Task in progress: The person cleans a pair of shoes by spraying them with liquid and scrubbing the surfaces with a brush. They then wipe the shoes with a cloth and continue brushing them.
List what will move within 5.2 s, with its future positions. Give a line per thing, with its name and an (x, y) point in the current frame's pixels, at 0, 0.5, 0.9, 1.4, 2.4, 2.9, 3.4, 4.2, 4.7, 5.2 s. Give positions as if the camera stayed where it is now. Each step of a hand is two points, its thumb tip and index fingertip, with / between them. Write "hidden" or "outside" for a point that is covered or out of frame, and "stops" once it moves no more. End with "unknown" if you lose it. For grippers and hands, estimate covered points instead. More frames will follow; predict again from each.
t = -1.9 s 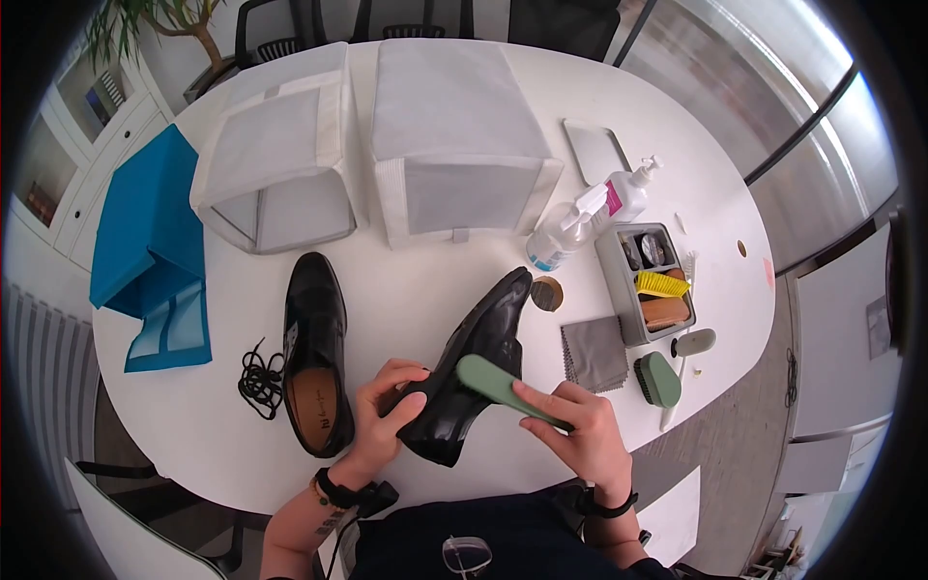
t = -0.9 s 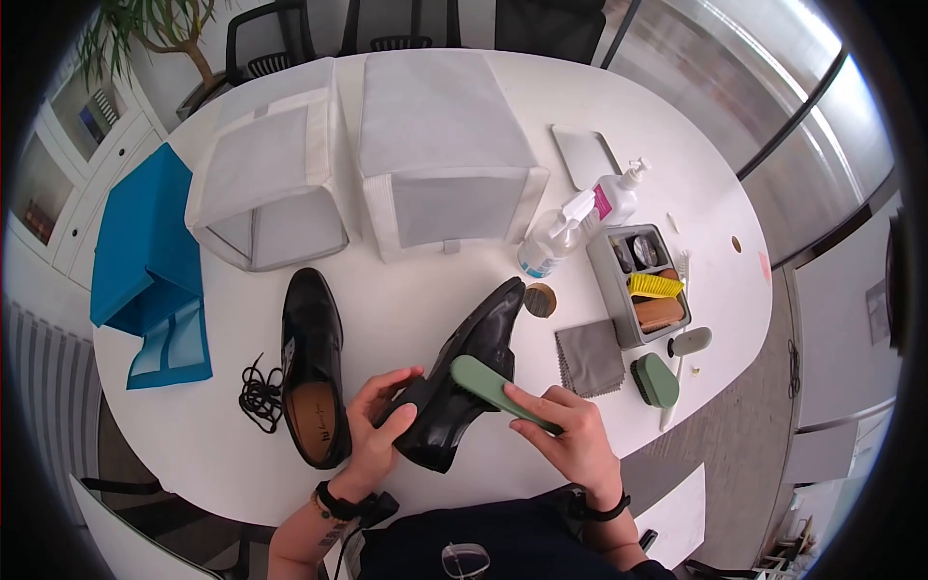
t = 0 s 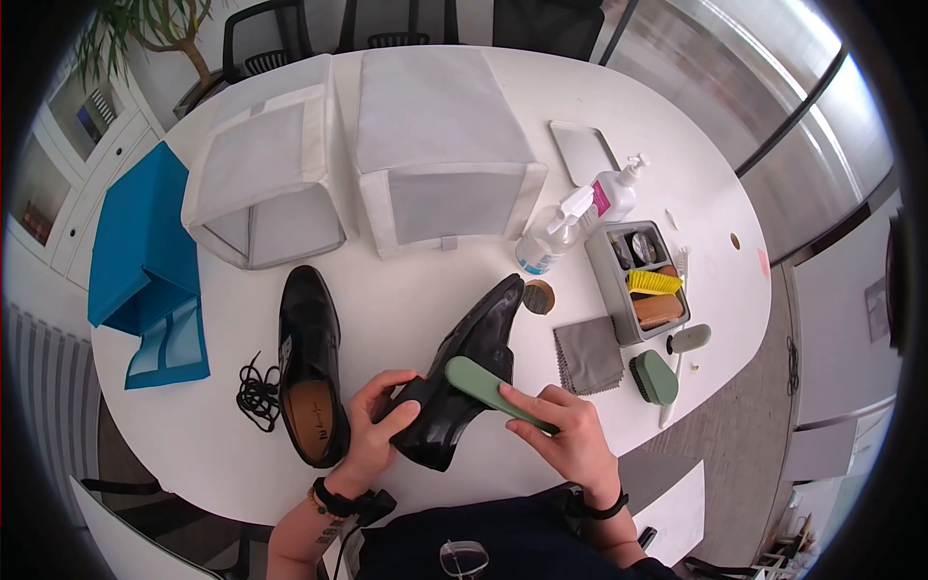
green long-handled brush: (499, 393) (497, 393) hidden hidden (485, 538) (482, 562) (483, 557) (475, 554) (526, 339) (539, 319)

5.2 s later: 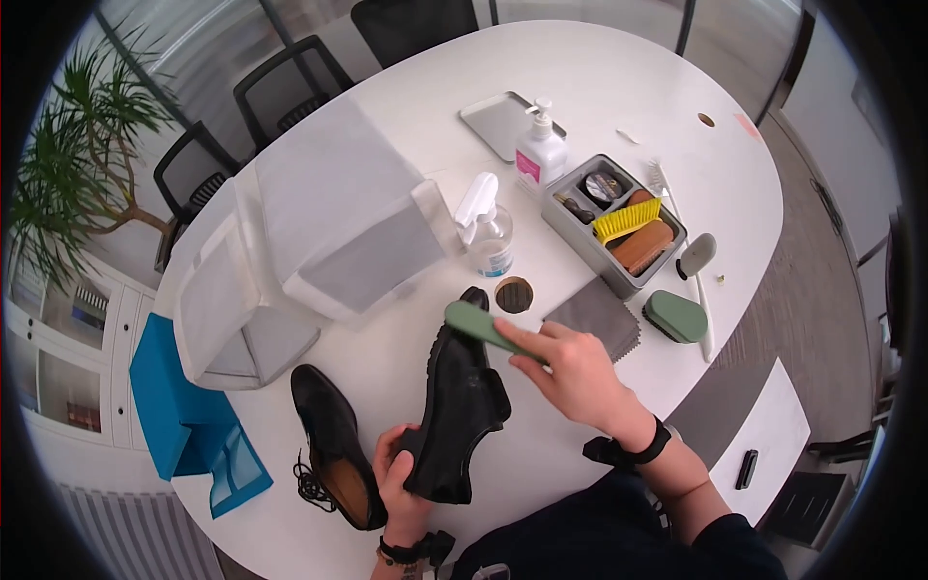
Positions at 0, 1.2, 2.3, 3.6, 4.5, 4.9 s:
green long-handled brush: (496, 332) (511, 347) (529, 330) (525, 350) (529, 328) (527, 345)
left hand: (405, 455)/(407, 427) (386, 443)/(416, 422) (376, 444)/(403, 415) stops
right hand: (518, 363)/(503, 321) (531, 378)/(513, 346) (553, 354)/(545, 317) (547, 377)/(530, 337) (549, 357)/(534, 318) (554, 365)/(537, 327)

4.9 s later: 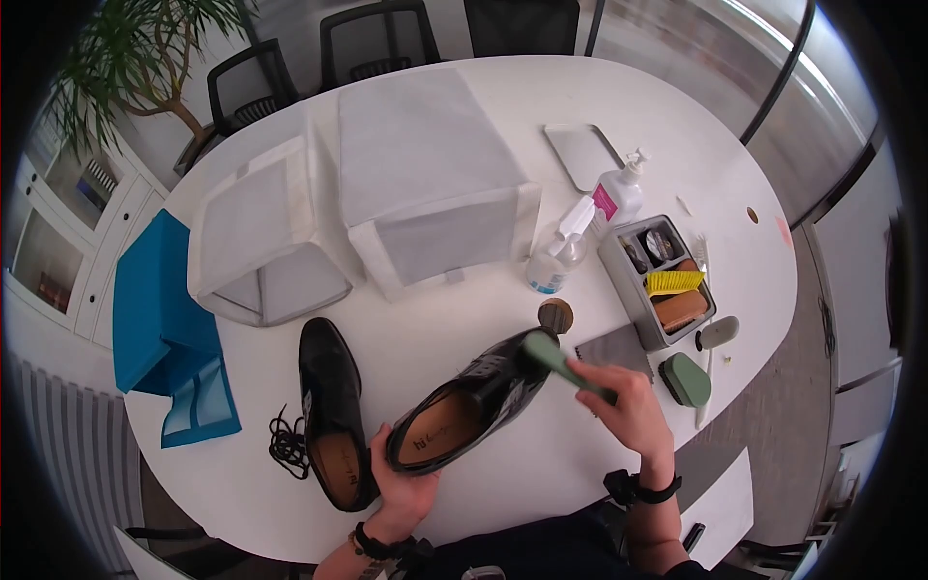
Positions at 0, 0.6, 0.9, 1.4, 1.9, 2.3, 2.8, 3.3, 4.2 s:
black leather shoe: (474, 402) (477, 409) (480, 413) (482, 415) (483, 417) (485, 419) (489, 414) stops
green long-handled brush: (567, 367) (581, 382) (591, 384) (583, 392) (581, 387) (585, 397) (533, 414) (523, 414) (598, 396)
right hand: (586, 392)/(581, 352) (601, 403)/(583, 374) (614, 401)/(592, 373) (608, 410)/(584, 380) (604, 404)/(587, 370) (612, 404)/(592, 379) (563, 415)/(549, 379) (553, 417)/(549, 390) (614, 391)/(603, 376)

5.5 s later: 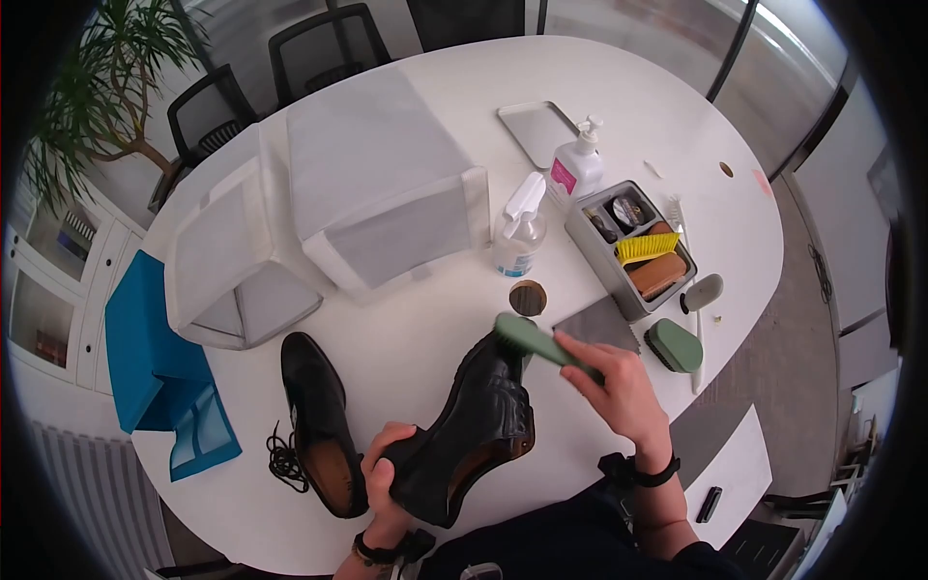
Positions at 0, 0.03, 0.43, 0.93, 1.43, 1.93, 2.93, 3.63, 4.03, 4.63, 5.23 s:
black leather shoe: (470, 428) (470, 427) (472, 427) (473, 427) (478, 429) (483, 434) (482, 432) (482, 428) (472, 419) (476, 398) (465, 389)
green long-handled brush: (548, 347) (552, 342) (554, 338) (558, 345) (556, 363) (552, 387) (559, 374) (575, 351) stops
left hand: (380, 462)/(416, 433) (380, 462)/(416, 433) (386, 464)/(419, 433) (386, 462)/(421, 433) (391, 462)/(425, 434) (409, 475)/(437, 441) (398, 466)/(432, 437) (396, 463)/(430, 436) (378, 445)/(417, 423) (461, 480)/(422, 421) (431, 446)/(421, 413)
right hand: (566, 377)/(562, 338) (570, 369)/(568, 331) (571, 365)/(569, 330) (573, 373)/(571, 334) (576, 388)/(569, 350) (580, 407)/(568, 367) (576, 402)/(565, 363) (591, 378)/(591, 338) (588, 374)/(589, 336) (589, 370)/(593, 334) (586, 386)/(585, 347)

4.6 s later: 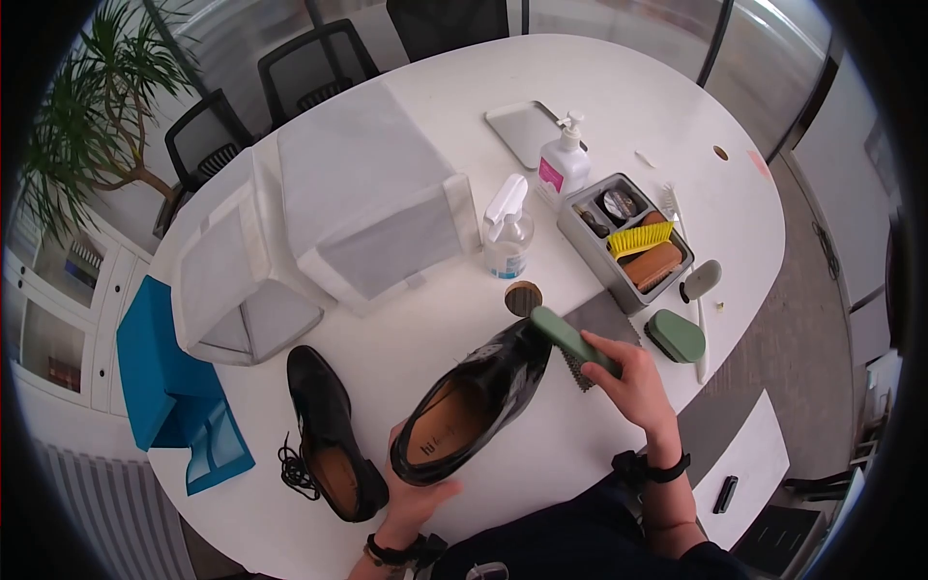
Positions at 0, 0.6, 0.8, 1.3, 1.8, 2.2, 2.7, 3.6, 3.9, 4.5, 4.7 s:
black leather shoe: (476, 400) (463, 391) (457, 387) (458, 384) (458, 383) (461, 382) (466, 387) stops
green long-handled brush: (574, 342) (570, 344) (545, 384) (497, 404) (537, 378) (566, 354) (576, 337) (505, 418) (488, 450) (454, 442) (434, 443)
left hand: (464, 481)/(425, 425) (432, 449)/(423, 417) (428, 444)/(424, 415) (447, 449)/(438, 417) (446, 450)/(441, 422) (443, 450)/(436, 422) (448, 452)/(436, 417) (464, 457)/(439, 410) (459, 457)/(443, 419) (458, 451)/(452, 434) (466, 455)/(454, 426)
right hand: (586, 366)/(588, 330) (583, 383)/(580, 343) (567, 413)/(557, 371) (524, 436)/(505, 396) (559, 408)/(550, 363) (576, 388)/(571, 350) (587, 366)/(593, 323) (532, 432)/(523, 395) (520, 463)/(500, 426) (501, 460)/(460, 448) (480, 463)/(438, 450)

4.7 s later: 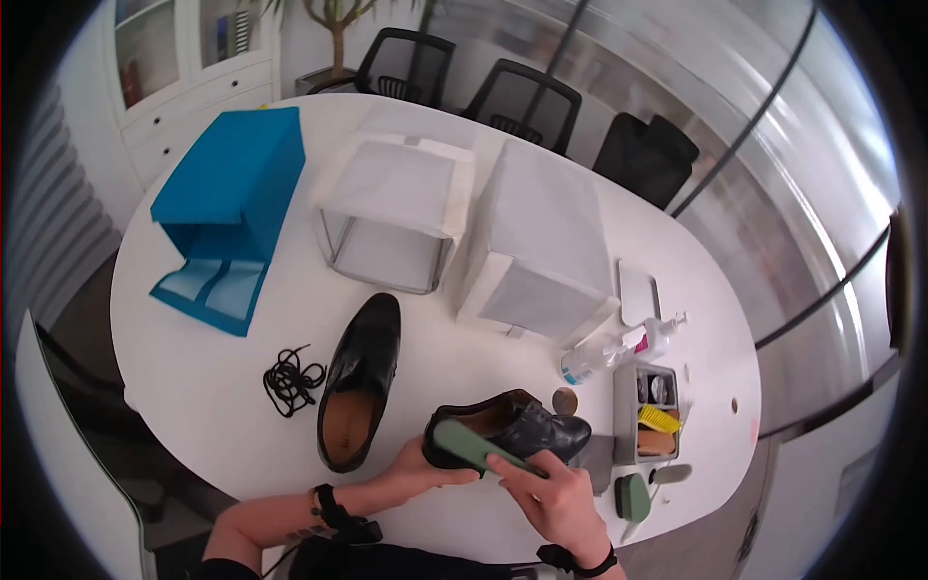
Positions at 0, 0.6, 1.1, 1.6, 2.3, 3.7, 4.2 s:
green long-handled brush: (487, 452) (487, 456) (465, 484) (480, 464) (469, 477) (529, 463) (542, 455)
right hand: (506, 487)/(493, 460) (505, 493)/(494, 464) (492, 514)/(476, 491) (504, 501)/(487, 469) (502, 506)/(483, 474) (530, 495)/(536, 463) (540, 489)/(548, 452)

